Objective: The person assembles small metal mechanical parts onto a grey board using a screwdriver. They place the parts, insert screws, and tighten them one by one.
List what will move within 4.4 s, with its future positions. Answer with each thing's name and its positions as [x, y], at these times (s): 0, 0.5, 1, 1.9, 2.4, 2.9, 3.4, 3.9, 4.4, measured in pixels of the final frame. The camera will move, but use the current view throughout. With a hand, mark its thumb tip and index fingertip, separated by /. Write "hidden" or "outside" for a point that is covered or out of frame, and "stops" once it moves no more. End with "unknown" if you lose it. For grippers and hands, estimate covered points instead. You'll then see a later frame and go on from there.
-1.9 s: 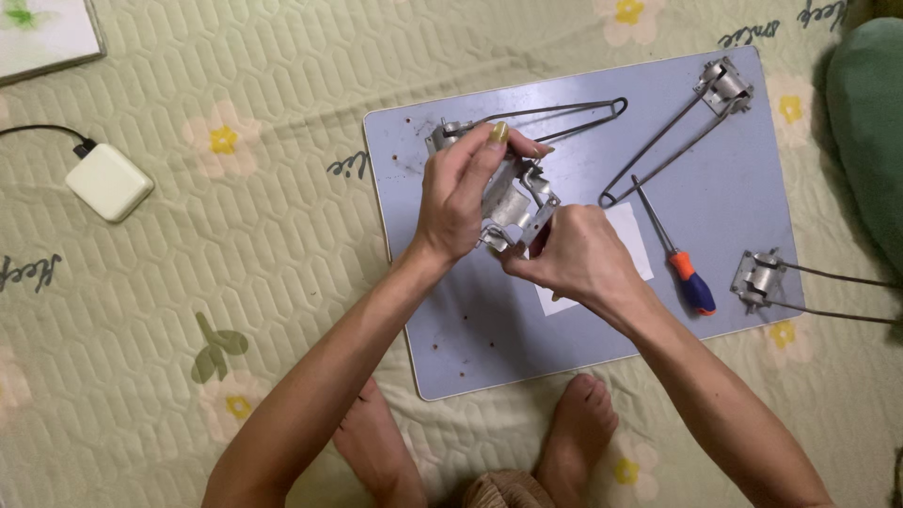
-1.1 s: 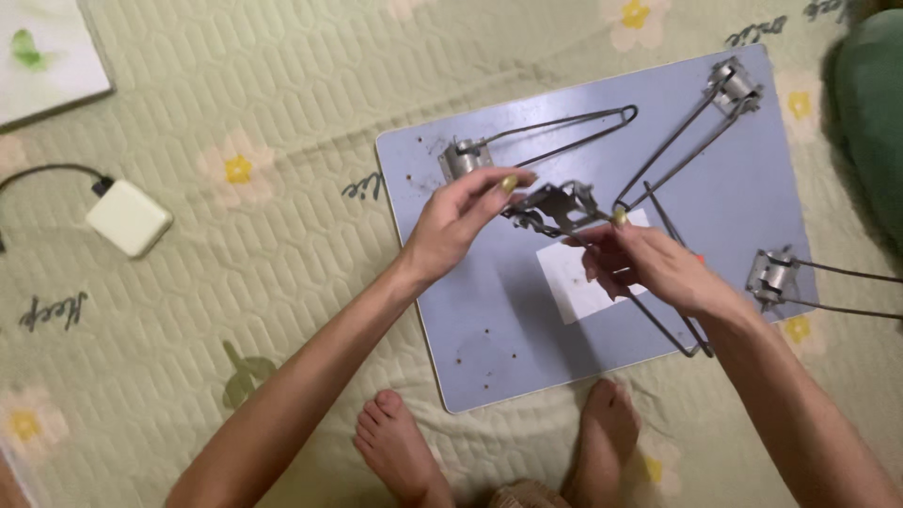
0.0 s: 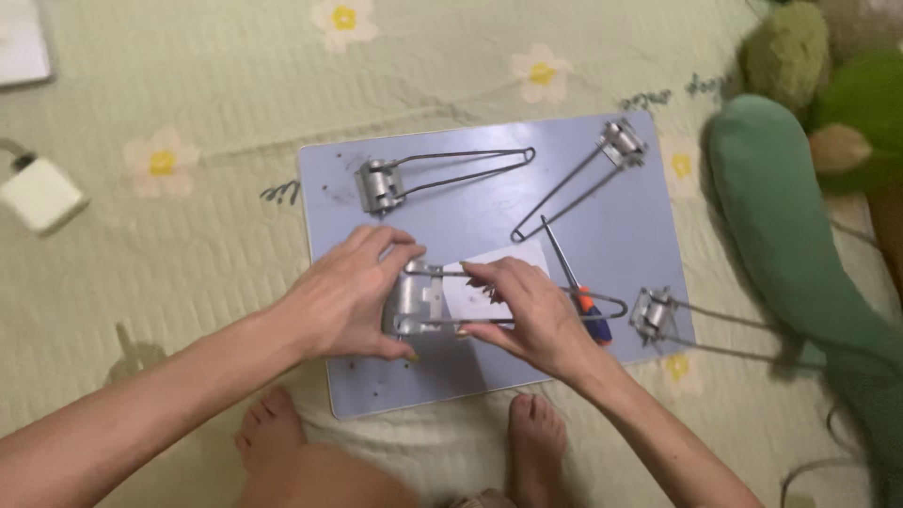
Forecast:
metal folding leg with hinge bracket: [418, 299] [390, 329] [365, 369] [382, 361] [367, 369] [370, 368] [368, 364] [378, 366] [383, 364]
left hand: [402, 354]/[423, 245] [375, 383]/[324, 300] [380, 406]/[351, 371] [417, 406]/[396, 362] [379, 406]/[337, 353] [390, 400]/[356, 344] [385, 406]/[346, 345] [392, 396]/[359, 348] [393, 395]/[362, 351]
right hand: [465, 332]/[468, 268] [448, 335]/[416, 287] [419, 364]/[379, 328] [425, 360]/[385, 328] [419, 365]/[383, 330] [420, 368]/[393, 329] [421, 362]/[388, 325] [424, 364]/[389, 325] [462, 314]/[449, 310]

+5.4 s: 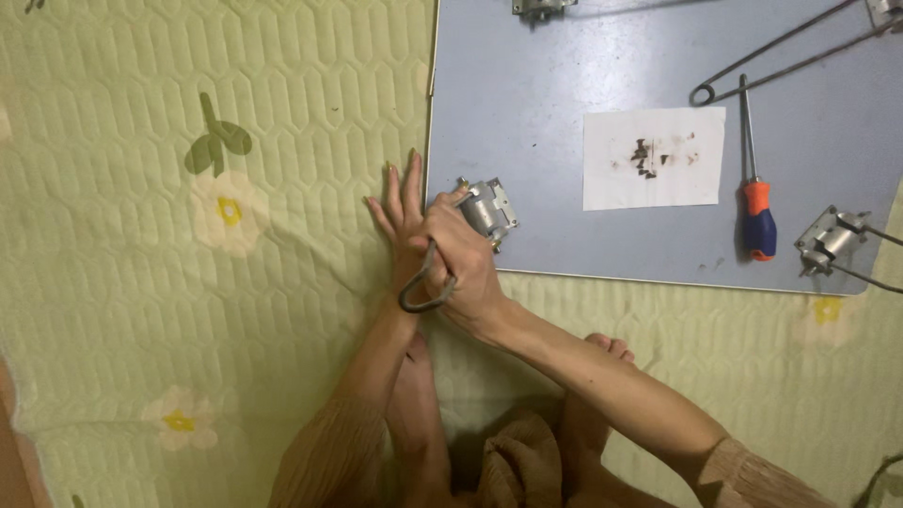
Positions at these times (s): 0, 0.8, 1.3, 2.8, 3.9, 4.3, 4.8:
small dark screw: hidden hidden hidden [660, 163] [489, 193] stops
left hand: [462, 220]/[466, 188] [491, 259]/[470, 192] stops
right hand: [426, 244]/[424, 245] [529, 227]/[533, 198] [511, 230]/[508, 207] [663, 171]/[670, 159] [503, 200]/[498, 190] stops

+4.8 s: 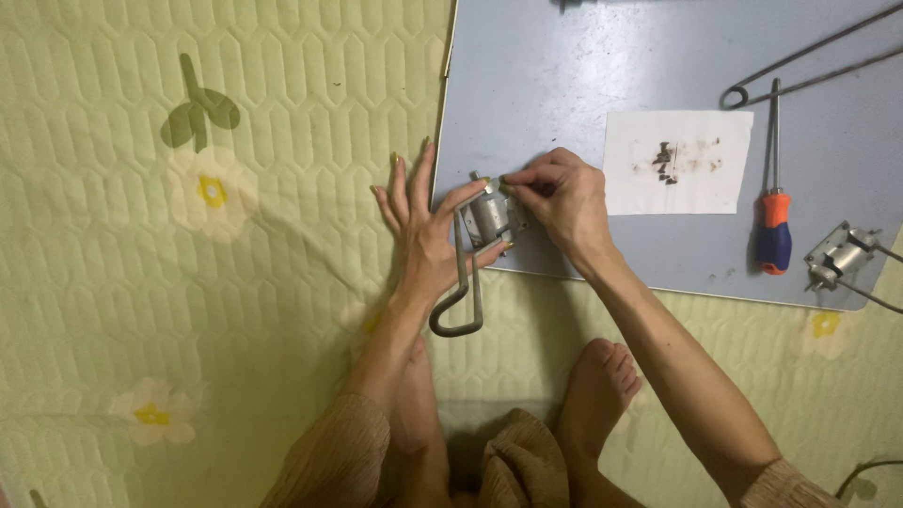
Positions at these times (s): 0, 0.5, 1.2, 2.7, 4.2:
orange and blue screwdriver: [775, 202] [775, 202] [776, 213] [618, 168] [601, 182]
right hand: [514, 188]/[511, 177] [522, 187]/[516, 169] [770, 226]/[799, 235] [670, 125]/[701, 128] [617, 179]/[673, 152]

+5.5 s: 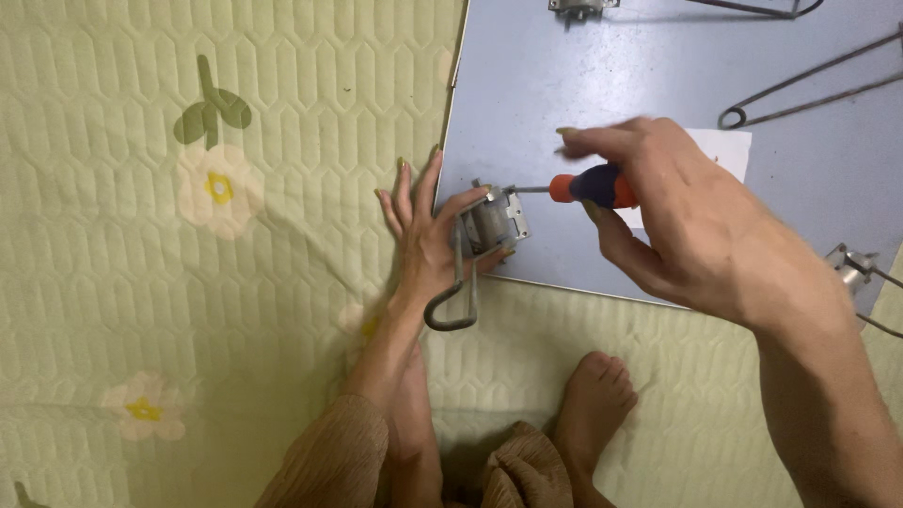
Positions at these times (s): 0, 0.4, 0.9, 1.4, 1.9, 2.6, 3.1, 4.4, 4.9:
orange and blue screwdriver: [569, 188] [564, 191] [552, 184] [551, 182] [551, 183] [556, 182] [544, 195] [555, 177] [551, 187]
right hand: [592, 207]/[585, 143] [553, 189]/[601, 174] [558, 200]/[543, 149] [559, 197]/[561, 151] [551, 200]/[557, 155] [535, 188]/[578, 147] [547, 217]/[555, 169] [562, 162]/[571, 118] [536, 206]/[574, 160]

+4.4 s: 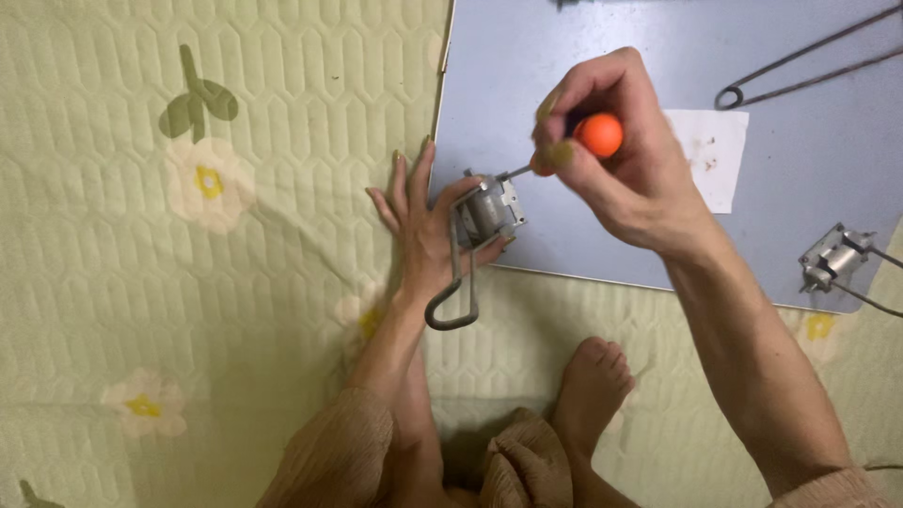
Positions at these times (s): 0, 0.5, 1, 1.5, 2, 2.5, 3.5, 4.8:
orange and blue screwdriver: [550, 159] [547, 170] [565, 146] [550, 166] [545, 174] [556, 145] [552, 193] [580, 157]
right hand: [558, 144]/[567, 97] [532, 191]/[570, 141] [589, 146]/[575, 102] [558, 146]/[619, 154] [561, 191]/[553, 163] [514, 179]/[529, 147] [533, 180]/[569, 176] [557, 182]/[572, 197]

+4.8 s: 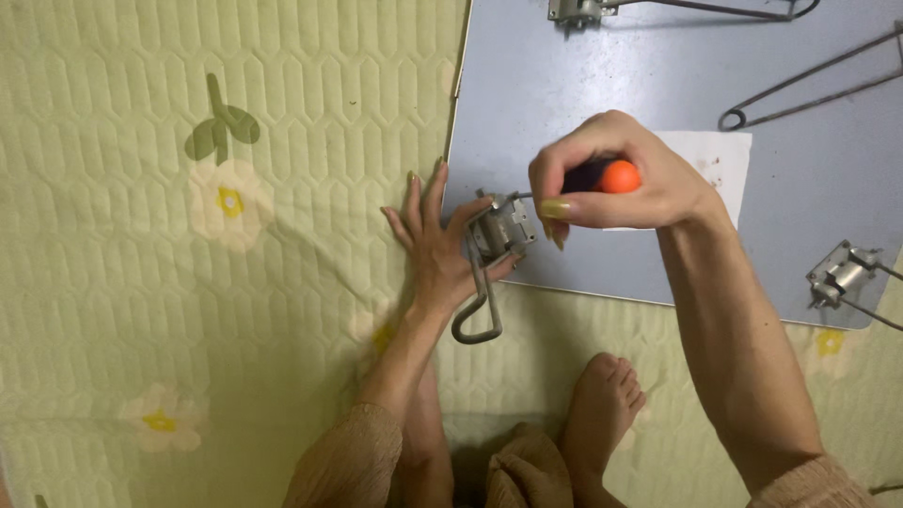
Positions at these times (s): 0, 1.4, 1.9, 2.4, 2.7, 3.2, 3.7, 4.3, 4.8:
orange and blue screwdriver: [581, 181] [826, 194] [880, 232] [885, 209] [687, 182] [687, 176] [709, 155] [702, 139] [738, 134]
left hand: [517, 260]/[489, 201] [557, 379]/[453, 252] [649, 208]/[646, 197] [629, 221]/[633, 209] [628, 236]/[632, 219] [615, 217]/[616, 197] [622, 221]/[617, 208] [741, 312]/[706, 229] [636, 205]/[627, 158]
right hand: [560, 204]/[574, 218] outside outside [838, 165]/[841, 185] [659, 188]/[689, 172] [656, 181]/[682, 175] [678, 155]/[696, 155] [671, 150]/[698, 150] [695, 152]/[705, 153]

